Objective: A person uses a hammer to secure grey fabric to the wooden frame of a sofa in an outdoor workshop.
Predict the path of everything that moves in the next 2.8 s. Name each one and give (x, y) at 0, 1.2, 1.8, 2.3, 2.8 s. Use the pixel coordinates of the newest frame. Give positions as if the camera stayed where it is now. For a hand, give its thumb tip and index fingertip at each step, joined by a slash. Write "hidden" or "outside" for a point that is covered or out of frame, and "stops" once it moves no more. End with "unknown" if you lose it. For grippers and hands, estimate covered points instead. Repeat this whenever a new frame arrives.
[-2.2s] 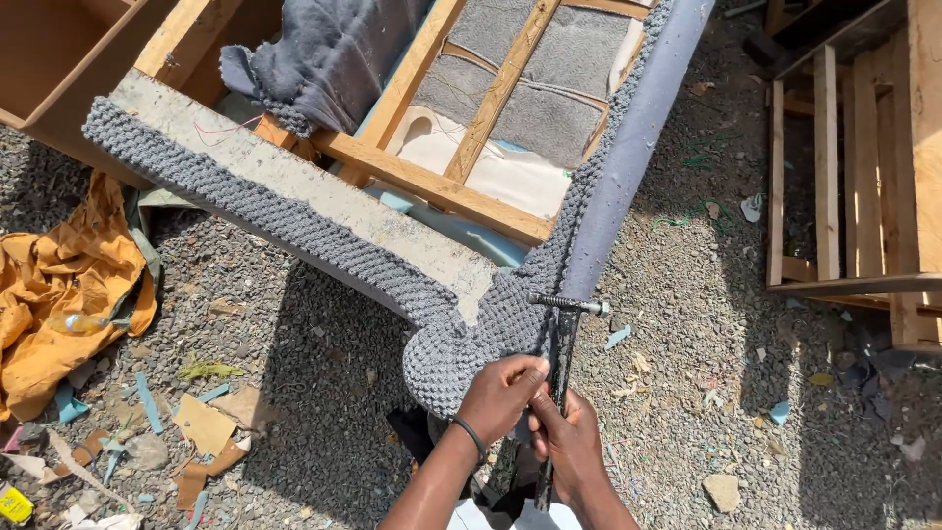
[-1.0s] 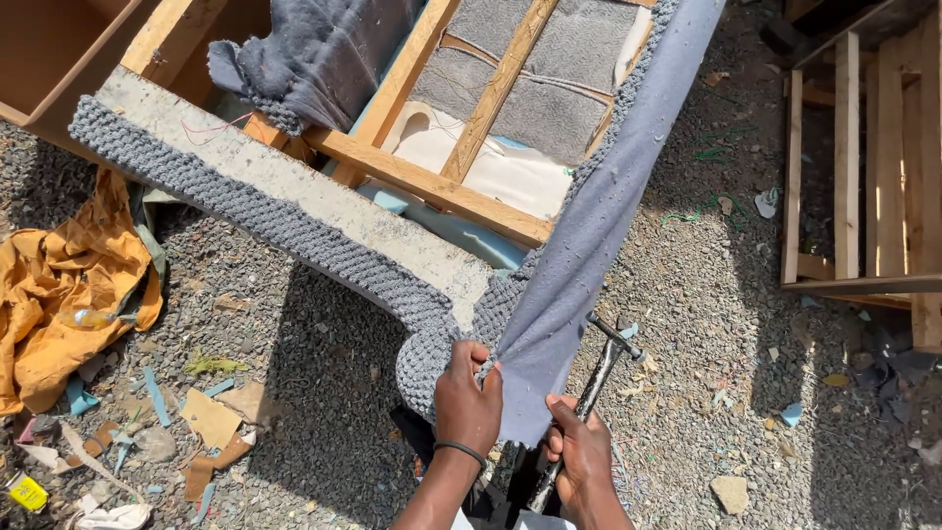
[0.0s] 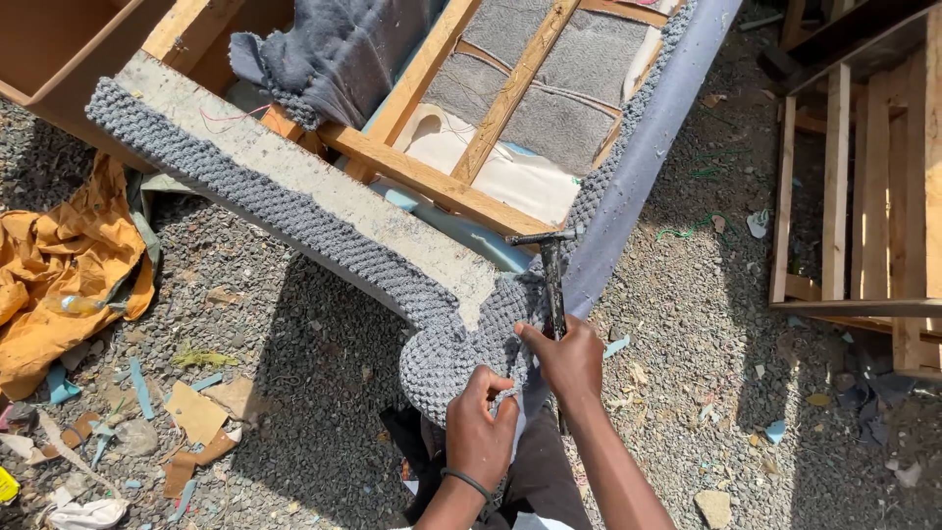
black metal hammer with bolt head: (555, 299) (590, 341) (564, 333) hidden hidden
grey knobbly upholstery fabric with smooth backing: (601, 233) (588, 233) (579, 243) (584, 243) (590, 242)
left hand: (511, 399)/(509, 395) (546, 409)/(542, 407) (498, 389)/(483, 401) (496, 397)/(481, 399) (494, 399)/(481, 409)
right hand: (518, 325)/(562, 325) (549, 360)/(571, 365) (553, 353)/(544, 367) unknown

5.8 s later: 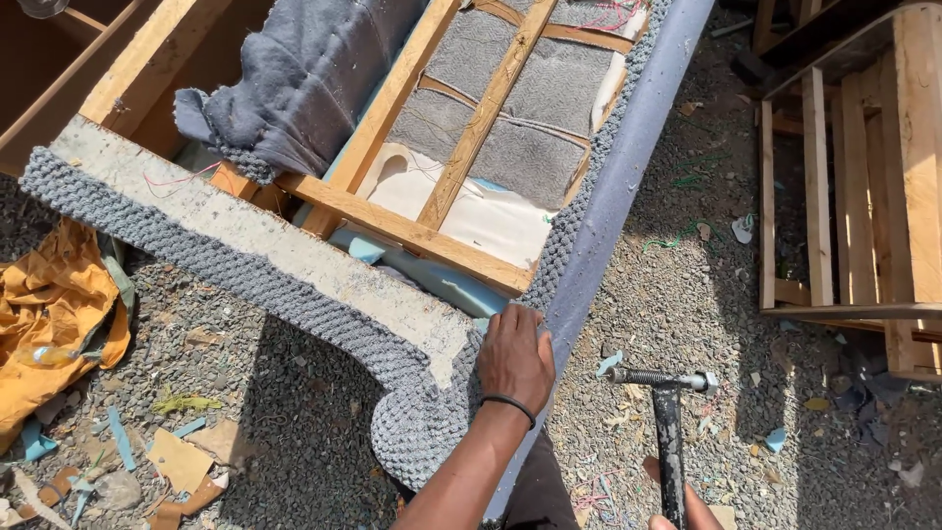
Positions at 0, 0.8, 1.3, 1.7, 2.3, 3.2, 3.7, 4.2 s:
black metal hammer with bolt head: hidden (671, 330) (687, 291) (659, 280) (595, 252) (611, 253) (650, 251) (624, 224)
grey knobbly upholstery fabric with smooth backing: (577, 265) (591, 234) (592, 226) (588, 230) (580, 221) (588, 225) (577, 207) (584, 204)
left hand: (546, 334)/(539, 322) (549, 273)/(554, 291) (553, 274)/(544, 260) (550, 267)/(570, 222) (542, 261)/(561, 223) (545, 259)/(560, 220) (547, 261)/(542, 232) (541, 265)/(559, 237)

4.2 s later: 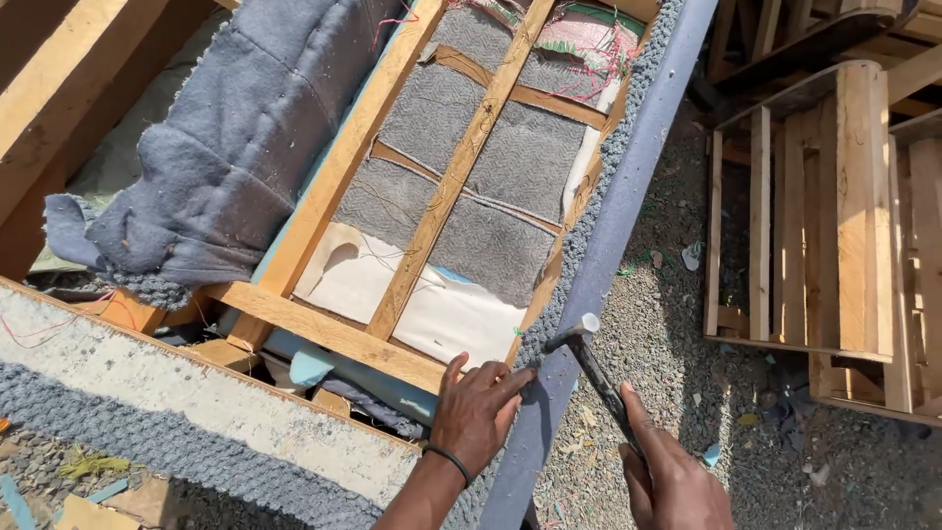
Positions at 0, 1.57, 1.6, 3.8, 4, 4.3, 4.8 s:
black metal hammer with bolt head: (603, 387) (616, 363) (611, 362) hidden hidden hidden (609, 488)
grey knobbly upholstery fabric with smooth backing: (558, 339) (556, 342) (555, 343) (555, 362) (555, 362) (551, 358) (554, 353)
left hand: (511, 406)/(532, 376) (558, 414)/(541, 352) (558, 414)/(541, 354) (547, 427)/(551, 406) (539, 453)/(547, 455) (517, 522)/(525, 498) (509, 470)/(492, 461)
right hand: (621, 455)/(631, 387) (631, 433)/(646, 364) (629, 430)/(641, 362) unknown

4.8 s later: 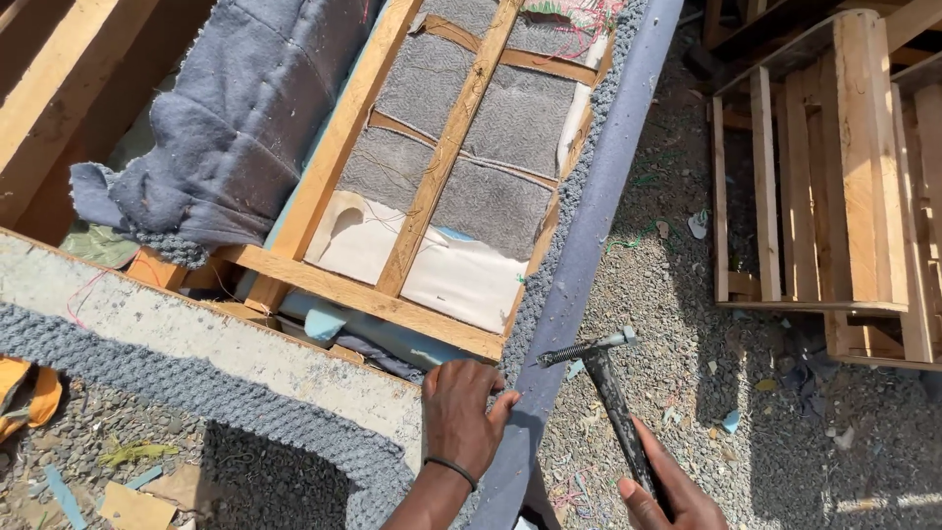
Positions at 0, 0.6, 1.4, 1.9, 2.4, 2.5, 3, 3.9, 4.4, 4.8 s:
black metal hammer with bolt head: (615, 408) (567, 379) (560, 371) (545, 366) (548, 371) (549, 372) (564, 375) (527, 365) (518, 350) (528, 363)
left hand: (519, 400)/(503, 392) (504, 413)/(493, 410) (514, 417)/(490, 421) (500, 418)/(484, 411) (495, 400)/(491, 401) (495, 396)/(489, 402) (499, 389)/(492, 397) (491, 407)/(483, 431) (492, 411)/(487, 424) (496, 410)/(489, 423)
right hand: (619, 473)/(635, 418) (526, 413)/(546, 419) (526, 413)/(545, 413) (519, 408)/(535, 429) (520, 409)/(544, 433) (520, 410)/(541, 433) (531, 413)/(539, 425) (497, 407)/(516, 407) (499, 394)/(510, 410) (509, 407)/(509, 405)

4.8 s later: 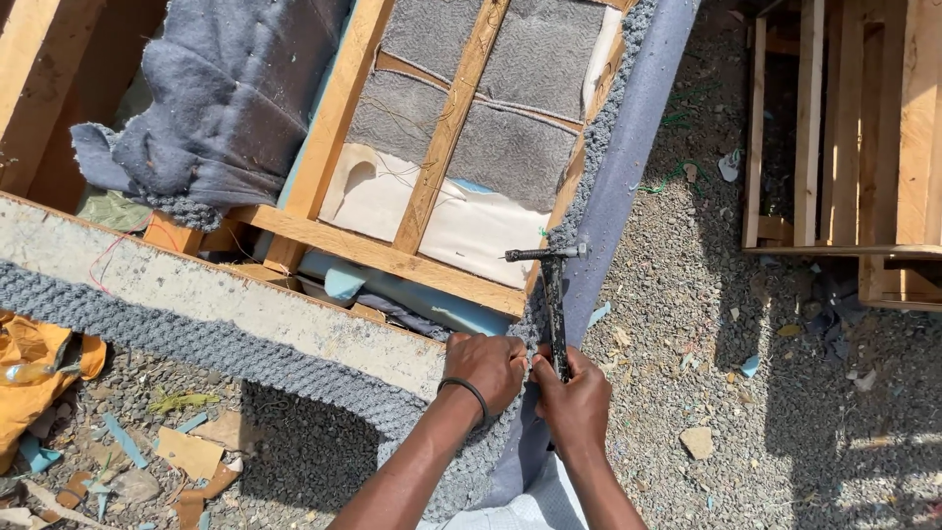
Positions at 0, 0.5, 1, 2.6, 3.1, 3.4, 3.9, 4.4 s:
black metal hammer with bolt head: (556, 314) (554, 345) (575, 331) (598, 350) (720, 420) (602, 374) (658, 387) hidden
left hand: (523, 360)/(517, 372) (517, 361)/(510, 371) (528, 360)/(512, 358) (527, 359)/(530, 357) (522, 370)/(521, 368) (511, 377)/(524, 367) (519, 368)/(519, 366) (531, 389)/(508, 371)
right hand: (538, 357)/(537, 355) (514, 384)/(533, 392) (548, 370)/(550, 376) (615, 406)/(623, 347) (620, 437)/(636, 368) (620, 433)/(625, 366) (645, 442)/(678, 380) (633, 406)/(634, 358)

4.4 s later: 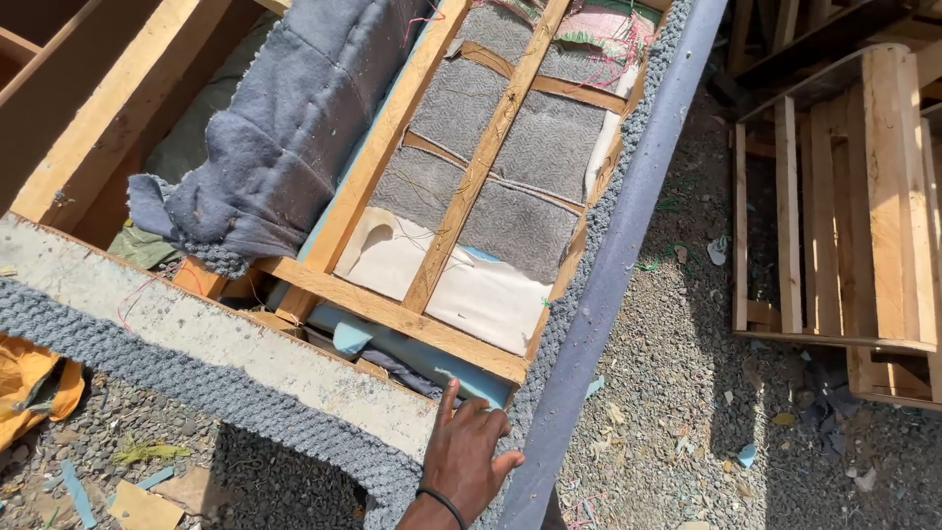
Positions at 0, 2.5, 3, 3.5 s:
left hand: (526, 460)/(504, 440) (509, 491)/(517, 450) (506, 486)/(517, 452) (503, 485)/(517, 449)

